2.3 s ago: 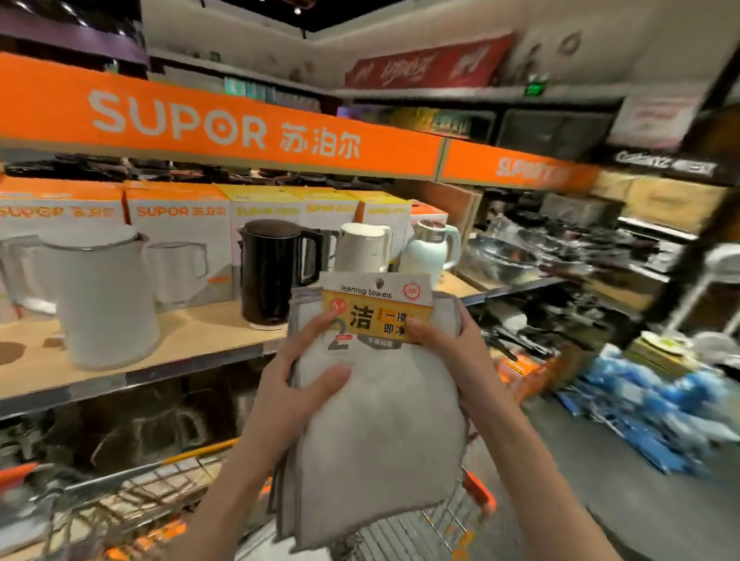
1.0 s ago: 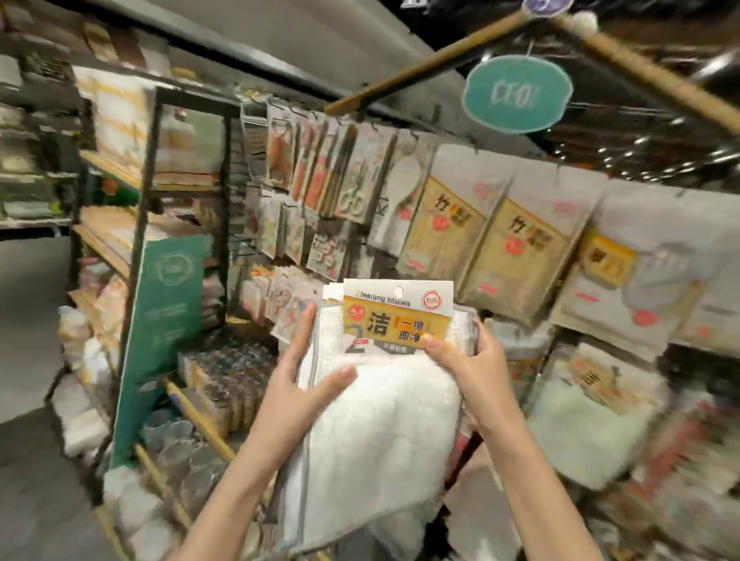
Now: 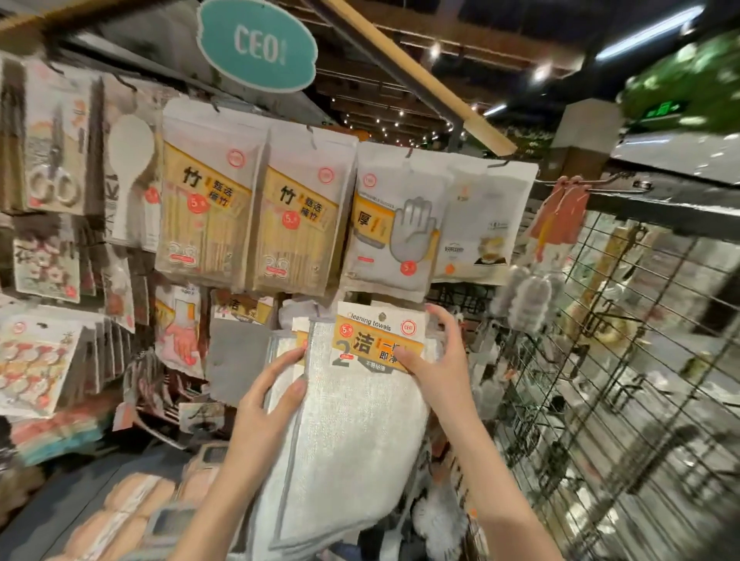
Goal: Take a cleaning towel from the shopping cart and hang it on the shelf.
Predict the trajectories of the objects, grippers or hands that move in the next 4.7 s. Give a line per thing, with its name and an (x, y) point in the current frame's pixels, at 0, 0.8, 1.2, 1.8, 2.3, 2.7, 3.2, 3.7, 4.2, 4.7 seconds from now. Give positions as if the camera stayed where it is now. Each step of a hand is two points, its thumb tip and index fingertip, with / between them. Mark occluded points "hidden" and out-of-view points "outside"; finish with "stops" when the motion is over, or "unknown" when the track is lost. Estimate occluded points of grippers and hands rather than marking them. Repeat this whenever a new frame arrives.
white cleaning towel pack: (356, 428) (383, 391) (399, 384) (403, 371) (398, 370) (404, 365) (414, 388) (414, 388) hidden hidden
white cleaning towel pack: (277, 451) (308, 384) (320, 380) (327, 387) (330, 386) (338, 388) (348, 394) (349, 393) (364, 386) (381, 388)
left hand: (305, 379)/(306, 351) (286, 341)/(290, 314) (292, 338)/(295, 312) (297, 342)/(298, 314) (301, 340)/(301, 311) (309, 341)/(308, 313) (320, 345)/(319, 313) (321, 342)/(288, 298) (312, 336)/(318, 323) (291, 326)/(299, 311)
right hand: (395, 349)/(419, 308) (416, 348)/(425, 322) (417, 346)/(425, 318) (416, 337)/(412, 328) (403, 344)/(407, 317) (403, 332)/(411, 309) (371, 331)/(395, 295) (369, 335)/(381, 317) (392, 330)/(403, 305) (411, 343)/(432, 313)

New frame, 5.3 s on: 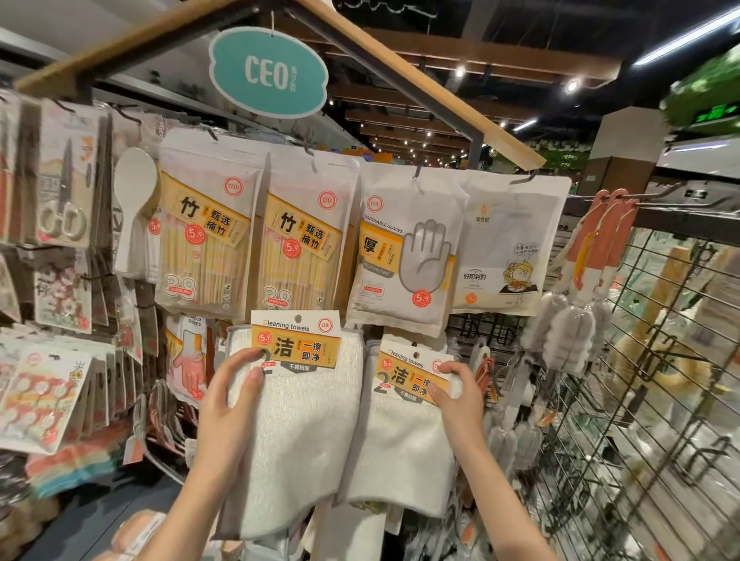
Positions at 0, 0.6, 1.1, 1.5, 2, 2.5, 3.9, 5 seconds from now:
white cleaning towel pack: (405, 430) (407, 440) (409, 413) (414, 407) (423, 446) (423, 446) hidden hidden
white cleaning towel pack: (291, 426) (297, 429) (309, 430) (322, 436) (337, 452) (344, 459) (384, 460) (411, 417)
left hand: (260, 368)/(267, 349) (267, 374)/(272, 356) (278, 375)/(282, 356) (291, 377)/(295, 359) (303, 386)/(309, 366) (310, 395)/(295, 354) (289, 385)/(279, 364) (268, 385)/(267, 379)
right hand: (431, 387)/(436, 372) (429, 388)/(432, 371) (414, 385)/(426, 353) (417, 383)/(429, 349) (375, 372)/(387, 338) (365, 386)/(388, 336) (428, 398)/(442, 365) (429, 379)/(427, 358)

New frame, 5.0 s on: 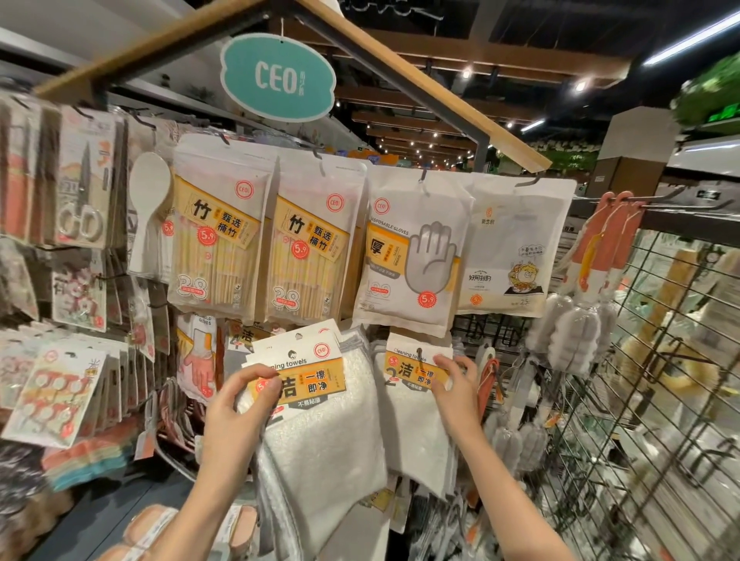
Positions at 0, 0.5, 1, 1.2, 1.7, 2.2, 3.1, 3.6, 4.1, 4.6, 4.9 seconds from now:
white cleaning towel pack: (324, 437) (330, 437) (342, 442) (343, 447) (350, 455) (362, 453) (408, 438) (413, 419) (411, 413) (413, 421) (417, 411)
white cleaning towel pack: hidden hidden hidden hidden hidden hidden (298, 442) (302, 438) (310, 441) (321, 446) (326, 445)
left hand: (277, 382)/(277, 376) (294, 394)/(277, 360) (314, 397)/(294, 356) (318, 399)/(299, 357) (320, 395)/(298, 354) (313, 391)/(307, 365) (273, 386)/(270, 365) (279, 387)/(276, 366) (288, 390)/(284, 369) (301, 393)/(299, 373) (305, 394)/(291, 359)
right hand: (435, 379)/(433, 358) (419, 395)/(422, 357) (378, 366)/(390, 334) (365, 377)/(384, 333) (358, 400)/(384, 374) (381, 385)/(408, 370) (431, 391)/(448, 379) (436, 381)/(444, 370) (428, 397)/(420, 360) (428, 392)/(420, 352) (422, 395)/(422, 360)

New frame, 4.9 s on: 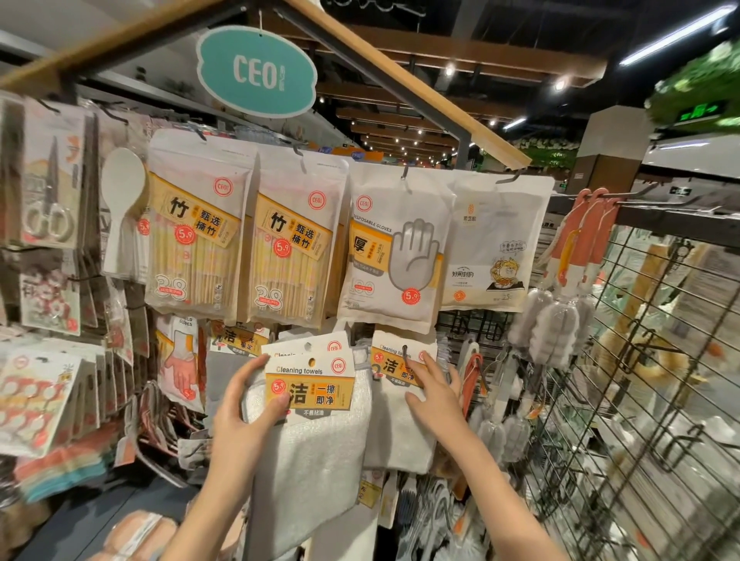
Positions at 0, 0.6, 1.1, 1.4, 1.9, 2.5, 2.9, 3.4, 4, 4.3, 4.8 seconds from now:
white cleaning towel pack: (401, 407) (413, 416) (413, 416) (413, 416) (413, 416) hidden hidden hidden hidden hidden hidden
white cleaning towel pack: (310, 445) (323, 456) (330, 459) (335, 459) (344, 451) (381, 430) (392, 424) (397, 414) (398, 412) (398, 408) (404, 408)
white cleaning towel pack: hidden hidden hidden hidden (289, 410) (295, 424) (300, 423) (305, 428) (310, 430) (314, 435) (323, 447)
left hand: (288, 394)/(273, 360) (302, 399)/(281, 361) (305, 397)/(287, 360) (311, 397)/(289, 358) (289, 384)/(287, 359) (282, 391)/(269, 358) (275, 390)/(261, 357) (276, 392)/(261, 359) (281, 395)/(268, 364) (285, 400)/(273, 366) (296, 405)/(284, 371)
right hand: (407, 391)/(406, 356) (387, 368)/(382, 347) (358, 384)/(367, 351) (363, 397)/(376, 360) (382, 390)/(393, 358) (423, 382)/(435, 358) (421, 379)/(428, 355) (416, 392)/(408, 363) (429, 386)/(409, 353) (422, 383)/(410, 348) (409, 369)/(408, 347)

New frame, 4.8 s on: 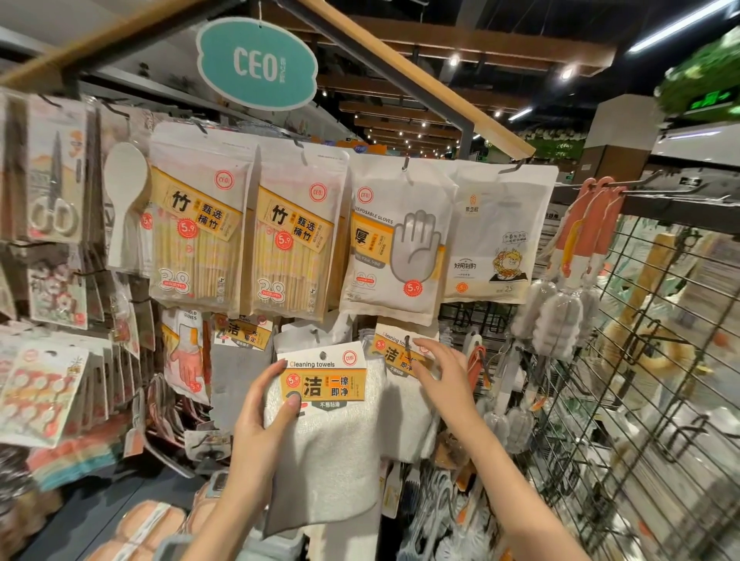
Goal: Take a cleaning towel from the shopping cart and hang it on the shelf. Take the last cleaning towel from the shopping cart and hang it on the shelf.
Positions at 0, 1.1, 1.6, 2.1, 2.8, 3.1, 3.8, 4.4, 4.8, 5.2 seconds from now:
white cleaning towel pack: (326, 437) (382, 422) (392, 414) (389, 402) (381, 401) (382, 396) (393, 418) (436, 506) hidden hidden
left hand: (299, 396)/(287, 362) (310, 408)/(317, 392) (273, 406)/(285, 394) (227, 405)/(240, 393) (205, 415)/(216, 403) (205, 422)/(216, 411) (229, 491)/(244, 458) outside unknown
right hand: (411, 361)/(410, 339) (419, 369)/(414, 347) (428, 368)/(424, 349) (416, 363)/(420, 345) (383, 364)/(409, 339) (385, 360)/(410, 337) (364, 378)/(377, 344) outside unknown

